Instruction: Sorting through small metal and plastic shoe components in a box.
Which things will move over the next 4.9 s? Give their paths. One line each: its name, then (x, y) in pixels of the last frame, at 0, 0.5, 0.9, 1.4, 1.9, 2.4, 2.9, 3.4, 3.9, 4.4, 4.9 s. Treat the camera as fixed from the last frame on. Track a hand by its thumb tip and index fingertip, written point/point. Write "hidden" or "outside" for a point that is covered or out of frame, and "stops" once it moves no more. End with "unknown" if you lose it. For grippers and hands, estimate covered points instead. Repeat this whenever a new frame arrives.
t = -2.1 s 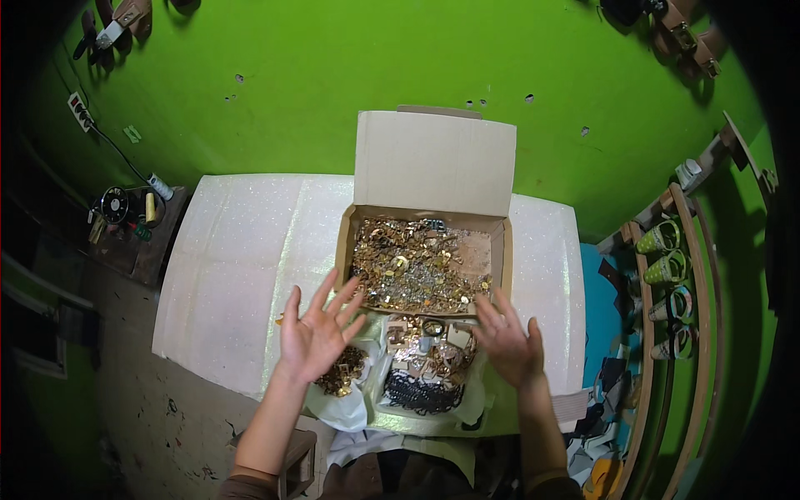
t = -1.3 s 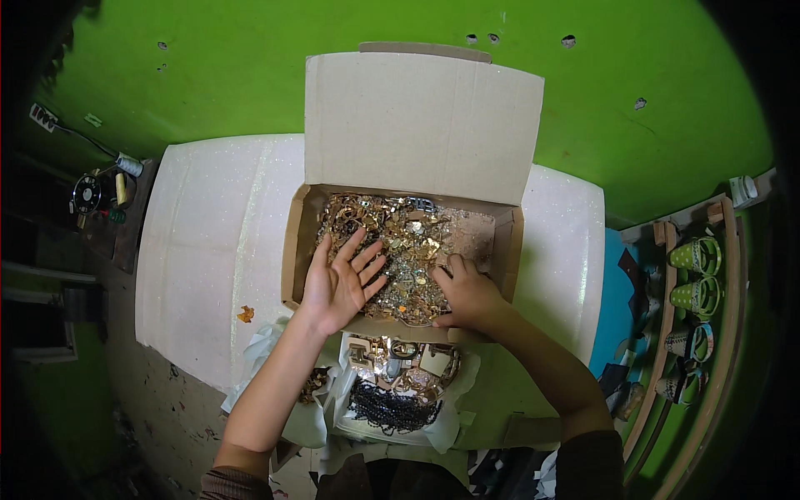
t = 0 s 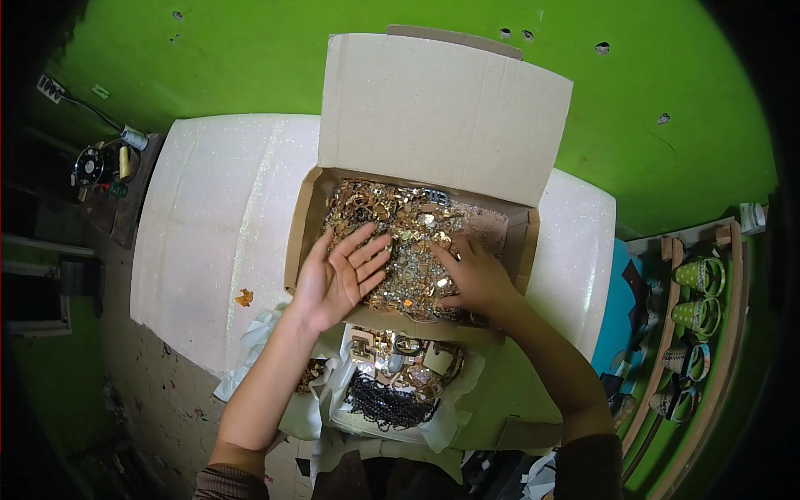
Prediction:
handful of small metal pieces: hidden hidden hidden hidden hidden (417, 263) (401, 255) (346, 254) stops
right hand: (449, 296)/(440, 245) (423, 296)/(393, 278) (420, 287)/(400, 278) (425, 292)/(396, 276) (423, 289)/(404, 282) (424, 272)/(414, 263) (404, 267)/(400, 256) (420, 285)/(395, 270) (423, 292)/(385, 279) (411, 286)/(393, 278) (415, 289)/(407, 282)

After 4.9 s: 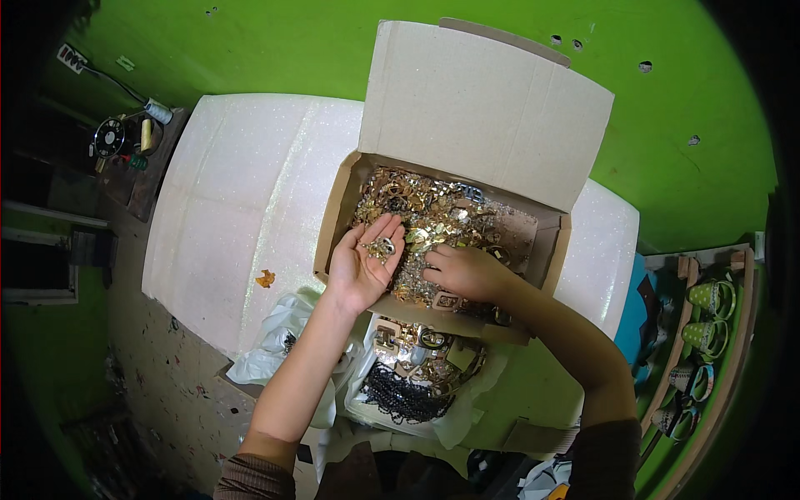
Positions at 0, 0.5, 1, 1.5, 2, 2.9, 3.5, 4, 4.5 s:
handful of small metal pieces: (378, 249) (379, 249) (379, 250) (406, 246) (425, 264) (355, 346) (272, 367) (281, 361) (293, 357)
silver oval ring buckle: (386, 246) (386, 246) (386, 246) (414, 242) (397, 273) (363, 336) (277, 360) (285, 360) (295, 361)
right hand: (441, 283)/(433, 276) (443, 280)/(439, 273) (447, 275)/(441, 267) (451, 251)/(447, 250) (438, 257)/(421, 252) (469, 356)/(446, 322) (326, 384)/(319, 356) (275, 381)/(277, 369) (304, 364)/(306, 354)

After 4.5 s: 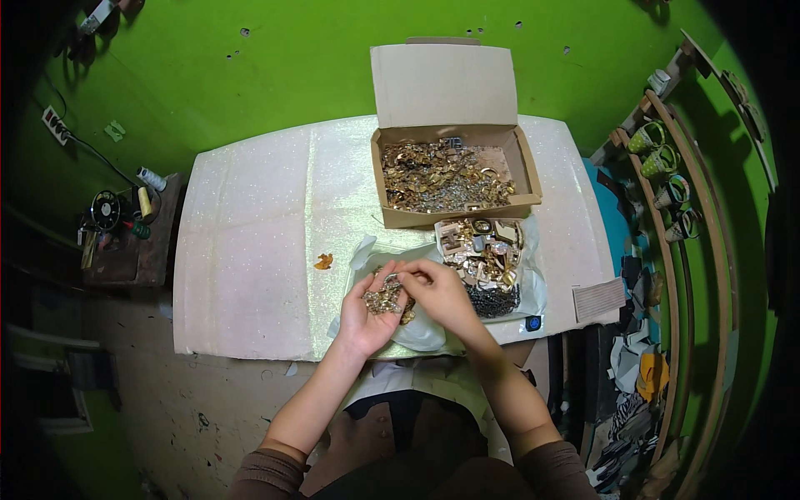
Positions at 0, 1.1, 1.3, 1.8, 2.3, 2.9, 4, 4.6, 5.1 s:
handful of small metal pieces: (382, 299) (348, 303) (344, 306) (362, 310) (372, 310) (371, 306) (370, 296) hidden hidden
left hand: (370, 276)/(391, 263) (338, 282)/(358, 268) (332, 286)/(353, 272) (353, 290)/(378, 277) (366, 288)/(390, 282) (365, 285)/(387, 281) (362, 272)/(380, 273) (363, 277)/(381, 273) (355, 270)/(387, 267)
right hand: (402, 279)/(399, 274) (420, 287)/(417, 281) (444, 275)/(440, 268) (421, 291)/(413, 286) (396, 299)/(396, 287) (415, 286)/(413, 280) (426, 287)/(421, 282) (426, 287)/(421, 285) (421, 292)/(415, 286)

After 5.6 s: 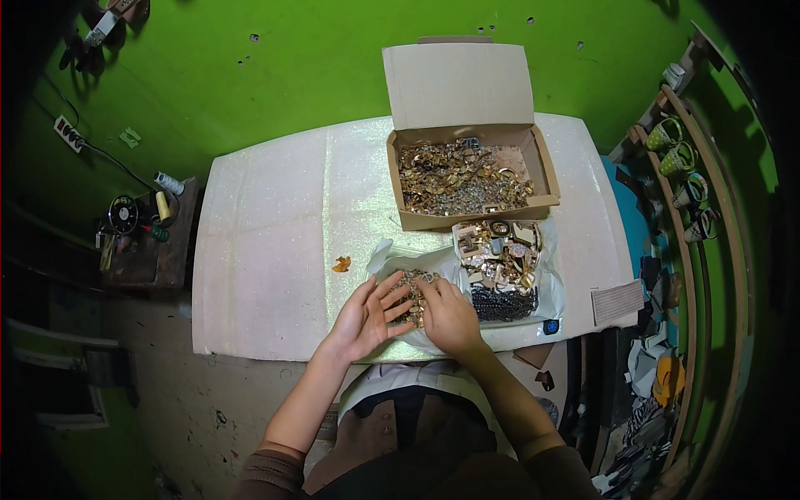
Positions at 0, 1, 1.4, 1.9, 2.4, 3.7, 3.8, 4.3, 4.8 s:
left hand: (375, 278)/(404, 275) (402, 293)/(406, 272) (454, 275)/(446, 249) (464, 202)/(454, 184) (458, 193)/(452, 183) (454, 195)/(448, 188) stops
right hand: (429, 305)/(418, 282) (446, 313)/(438, 294) (495, 286)/(487, 272) (521, 189)/(511, 177) (491, 193)/(485, 186) (491, 202)/(472, 202) (490, 204)/(470, 205) (492, 213)/(468, 216) (499, 215)/(469, 216)

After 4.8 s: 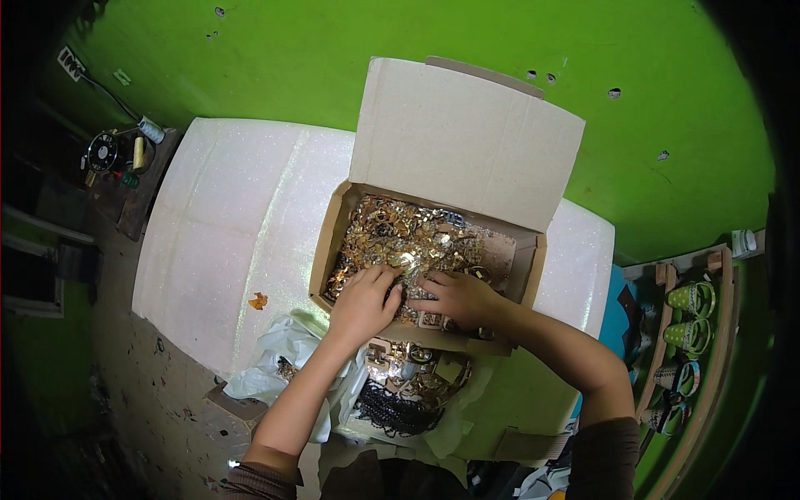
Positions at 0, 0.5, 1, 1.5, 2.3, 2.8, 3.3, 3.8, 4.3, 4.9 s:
handful of small silver studs: hidden hidden hidden hidden hidden (424, 266) (393, 272) (377, 271) stops
left hand: (397, 287)/(395, 275) (396, 288)/(396, 273) (394, 289)/(395, 274) (400, 287)/(397, 269) (412, 278)/(408, 265) (397, 250)/(421, 254) (390, 247)/(414, 250) (376, 247)/(400, 244) stops
right hand: (450, 312)/(413, 303) (434, 312)/(411, 301) (435, 303)/(412, 301) (428, 304)/(419, 298) (434, 300)/(428, 296) (424, 280)/(415, 267) (427, 259)/(414, 250) (432, 297)/(415, 286) (434, 291)/(423, 281) (434, 298)/(425, 292)

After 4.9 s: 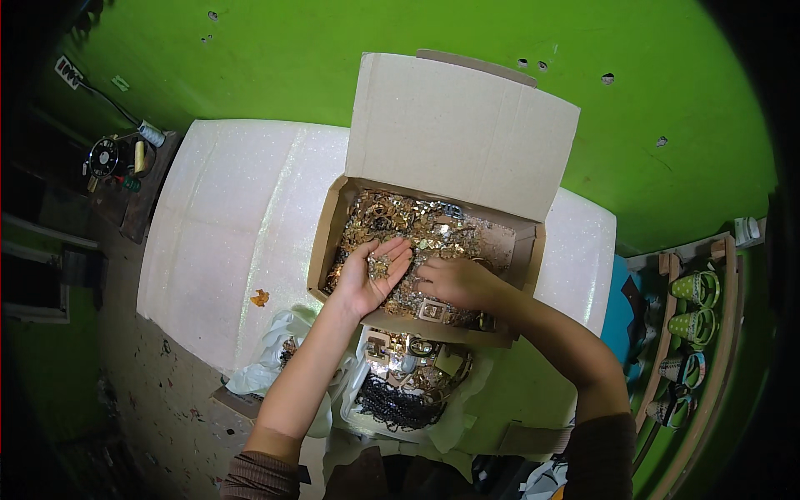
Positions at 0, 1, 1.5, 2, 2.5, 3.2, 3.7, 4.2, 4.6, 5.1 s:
right hand: (435, 291)/(426, 285) (433, 292)/(427, 289) (436, 293)/(431, 290) (432, 292)/(426, 287) (436, 272)/(433, 264) (390, 275)/(383, 263) (439, 269)/(435, 265) (444, 281)/(444, 275) (444, 277)/(442, 269) (442, 259)/(442, 252)

